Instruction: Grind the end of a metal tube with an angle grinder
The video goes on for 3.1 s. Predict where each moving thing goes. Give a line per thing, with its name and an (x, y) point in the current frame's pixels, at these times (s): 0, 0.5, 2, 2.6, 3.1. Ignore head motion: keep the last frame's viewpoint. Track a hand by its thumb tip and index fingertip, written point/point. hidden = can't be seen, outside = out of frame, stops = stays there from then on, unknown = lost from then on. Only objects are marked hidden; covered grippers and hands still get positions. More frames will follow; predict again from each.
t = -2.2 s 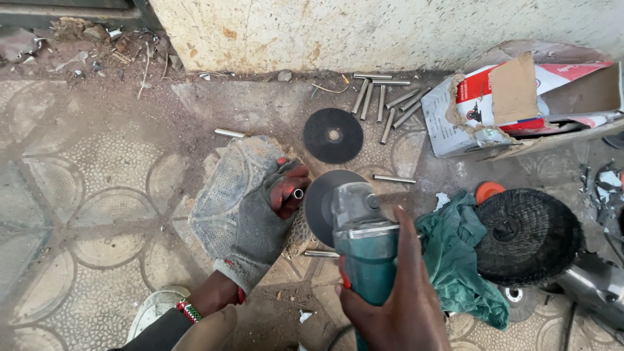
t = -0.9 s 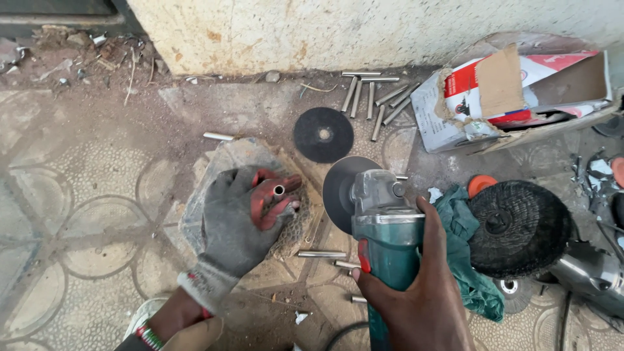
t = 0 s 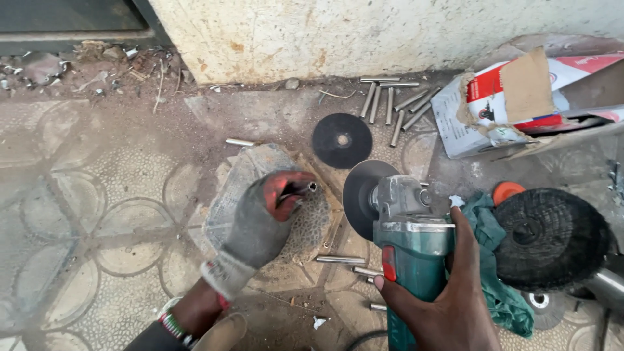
teal angle grinder: (409, 236) (389, 243) (372, 240) stops
short steel tube: (302, 189) (314, 204) (305, 193) (298, 194) (301, 196)
left hand: (298, 193)/(310, 181) (306, 207)/(319, 190) (296, 203)/(300, 198) (287, 207)/(296, 196) (307, 206)/(325, 199)
right hand: (379, 283)/(430, 204) (344, 278)/(398, 192) (333, 272)/(385, 197) (323, 276)/(379, 197) (342, 278)/(391, 206)

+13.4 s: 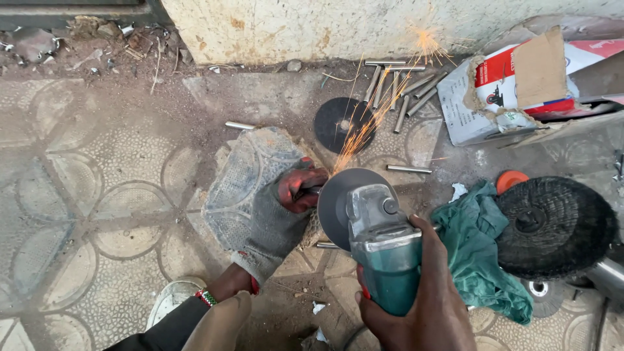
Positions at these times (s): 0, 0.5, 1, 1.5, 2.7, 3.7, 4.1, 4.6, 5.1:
teal angle grinder: hidden hidden (390, 245) (390, 244) (405, 237) (414, 227) (405, 230) (402, 229) (403, 235)
short steel tube: (311, 189) (311, 186) (311, 186) (312, 185) (323, 218) (327, 219) (321, 217) (312, 204) (307, 207)
left hand: (324, 190)/(326, 192) (315, 197)/(310, 195) (320, 191)/(331, 189) (311, 199)/(313, 194) (314, 244)/(341, 226) (330, 238)/(340, 229) (328, 228)/(338, 236) (373, 171)/(363, 172) (324, 222)/(293, 236)

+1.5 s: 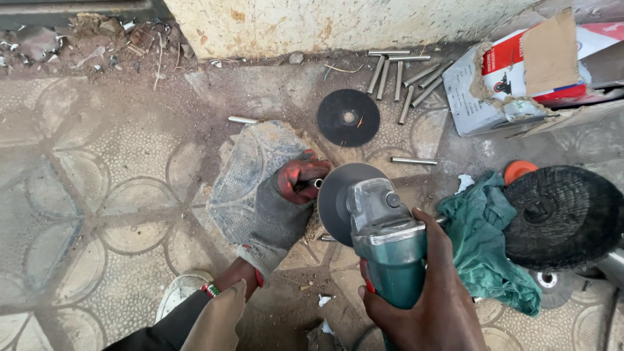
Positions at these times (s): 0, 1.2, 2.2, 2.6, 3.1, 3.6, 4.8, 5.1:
teal angle grinder: (387, 242) (402, 234) (410, 225) (401, 227) (398, 227) (399, 232) (392, 231) (382, 232)
short steel tube: (311, 183) (321, 216) (324, 218) (317, 215) (310, 203) (303, 205) (297, 205) (288, 199)
left hand: (310, 198)/(312, 192) (312, 243)/(339, 224) (327, 236)/(337, 227) (325, 227)/(334, 235) (371, 168)/(361, 169) (320, 221)/(289, 235) (303, 220)/(315, 207) (304, 218)/(304, 222)
right hand: (363, 285)/(411, 203) (366, 272)/(421, 188) (373, 275)/(429, 188) (368, 280)/(430, 184) (365, 281)/(424, 193) (354, 286)/(424, 196) (354, 285)/(431, 195) (347, 285)/(418, 197)

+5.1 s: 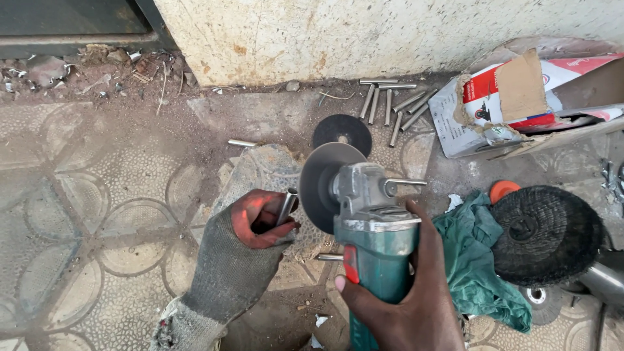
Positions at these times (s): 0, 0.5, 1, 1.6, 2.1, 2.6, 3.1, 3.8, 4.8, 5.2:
teal angle grinder: (374, 233) (376, 235) (378, 235) (366, 244) (427, 238) (435, 240) (404, 242) (397, 241) (391, 244) (390, 247)
short steel tube: (287, 207) (283, 207) (277, 205) (273, 210) (284, 189) (317, 187) (315, 203) (307, 210) (289, 207) (278, 199)
left hand: (302, 224)/(302, 228) (296, 218)/(269, 222) (283, 212)/(257, 219) (278, 209)/(278, 197) (291, 192)/(294, 166) (308, 184)/(321, 177) (315, 214)/(326, 223) (305, 224)/(317, 221) (289, 215)/(266, 226) (269, 202)/(261, 217)
right hand: (343, 282)/(406, 201) (343, 284)/(407, 203) (345, 285)/(411, 203) (339, 292)/(402, 200) (371, 282)/(438, 186) (385, 282)/(451, 195) (362, 286)/(425, 200) (363, 294)/(430, 209) (355, 296)/(429, 212) (355, 298)/(428, 213)

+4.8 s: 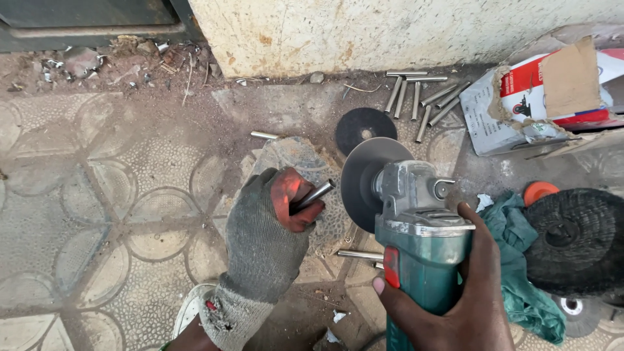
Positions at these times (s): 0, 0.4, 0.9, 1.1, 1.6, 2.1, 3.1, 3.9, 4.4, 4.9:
teal angle grinder: (420, 237) (419, 240) (422, 237) (407, 238) (408, 242) (411, 242) (430, 243) (405, 247) (528, 244) (447, 214)
short steel tube: (314, 196) (304, 187) (304, 201) (315, 210) (316, 210) (310, 194) (307, 184) (299, 184) (403, 165) (435, 110)
left hand: (314, 204)/(290, 214) (295, 189)/(288, 204) (322, 215)/(332, 201) (334, 224)/(340, 203) (338, 223)/(326, 229) (324, 210)/(322, 209) (291, 190)/(303, 164) (286, 190)/(285, 193) (412, 192)/(401, 190) (350, 292)/(349, 275)
right hand: (380, 287)/(462, 206) (380, 289)/(461, 207) (381, 290)/(460, 205) (368, 294)/(448, 201) (368, 298)/(460, 199) (368, 295)/(461, 201) (383, 296)/(473, 209) (363, 302)/(450, 208) (421, 281)/(496, 223) (424, 240)/(468, 215)

